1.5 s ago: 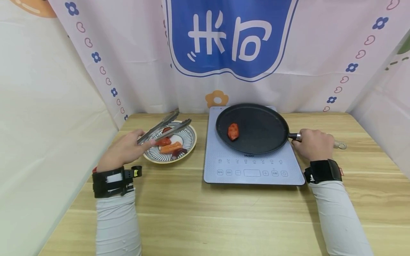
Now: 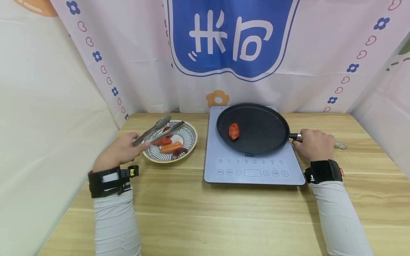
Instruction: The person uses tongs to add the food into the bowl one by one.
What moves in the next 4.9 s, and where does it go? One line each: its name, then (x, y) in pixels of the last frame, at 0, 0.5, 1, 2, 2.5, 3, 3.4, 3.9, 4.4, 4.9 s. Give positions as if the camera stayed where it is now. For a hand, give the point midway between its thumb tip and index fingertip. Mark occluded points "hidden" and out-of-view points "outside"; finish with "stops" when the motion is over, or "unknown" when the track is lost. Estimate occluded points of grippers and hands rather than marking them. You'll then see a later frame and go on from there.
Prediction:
metal tongs with red end: (151, 136) (150, 136) (150, 136) (149, 138) (151, 140) (152, 140) (152, 140) (153, 140) (156, 140) (159, 140)

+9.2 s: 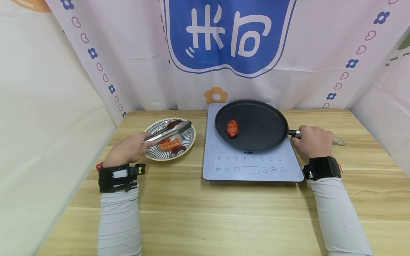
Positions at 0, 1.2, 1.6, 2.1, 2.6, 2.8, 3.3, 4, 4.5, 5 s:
metal tongs with red end: (160, 135) (164, 135) (166, 135) (167, 134) (168, 134) (169, 134) stops
round red food piece: (177, 125) (183, 125) (185, 125) (187, 124) (188, 124) (189, 124) (191, 123) stops
left hand: (150, 143) (154, 143) (155, 143) (156, 143) (157, 142) (158, 141) stops

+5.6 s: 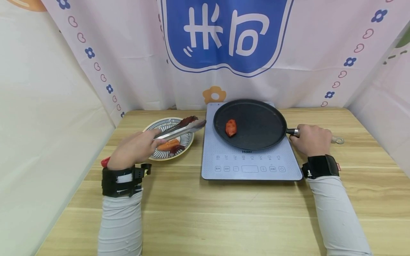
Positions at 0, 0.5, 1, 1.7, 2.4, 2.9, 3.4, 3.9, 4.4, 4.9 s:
metal tongs with red end: (172, 133) (173, 133) (175, 133) (179, 132) (185, 135) (192, 136) (201, 138) (211, 141) (223, 142) (236, 145)
round red food piece: (193, 122) (195, 121) (196, 121) (200, 122) (207, 124) (215, 128) (224, 131) (234, 134) (245, 136) (257, 136)
left hand: (159, 137) (160, 137) (162, 137) (164, 143) (171, 144) (177, 146) (187, 146) (194, 148) (207, 151) (221, 151)

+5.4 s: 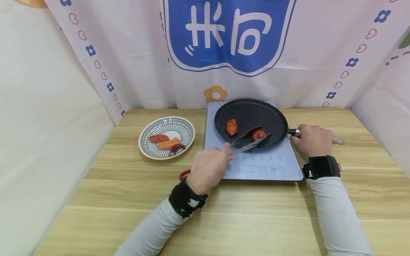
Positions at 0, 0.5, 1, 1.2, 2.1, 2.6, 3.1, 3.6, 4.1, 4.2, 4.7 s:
metal tongs with red end: (240, 144) (239, 145) (238, 145) (238, 145) (234, 147) (223, 145) (204, 146) (181, 145) (157, 143) (153, 144) (145, 148)
left hand: (226, 152) (225, 152) (224, 153) (224, 152) (220, 155) (209, 153) (190, 155) (172, 153) (149, 147) (145, 148) (138, 153)

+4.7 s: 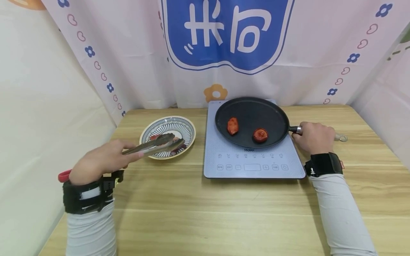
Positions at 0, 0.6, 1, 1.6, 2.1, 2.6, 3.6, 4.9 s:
metal tongs with red end: (145, 149) (145, 149) (145, 149) (146, 149) (148, 149) (149, 149) (158, 147) (155, 147)
left hand: (139, 153) (137, 155) (137, 156) (134, 154) (130, 157) (135, 156) (144, 155) (141, 154)

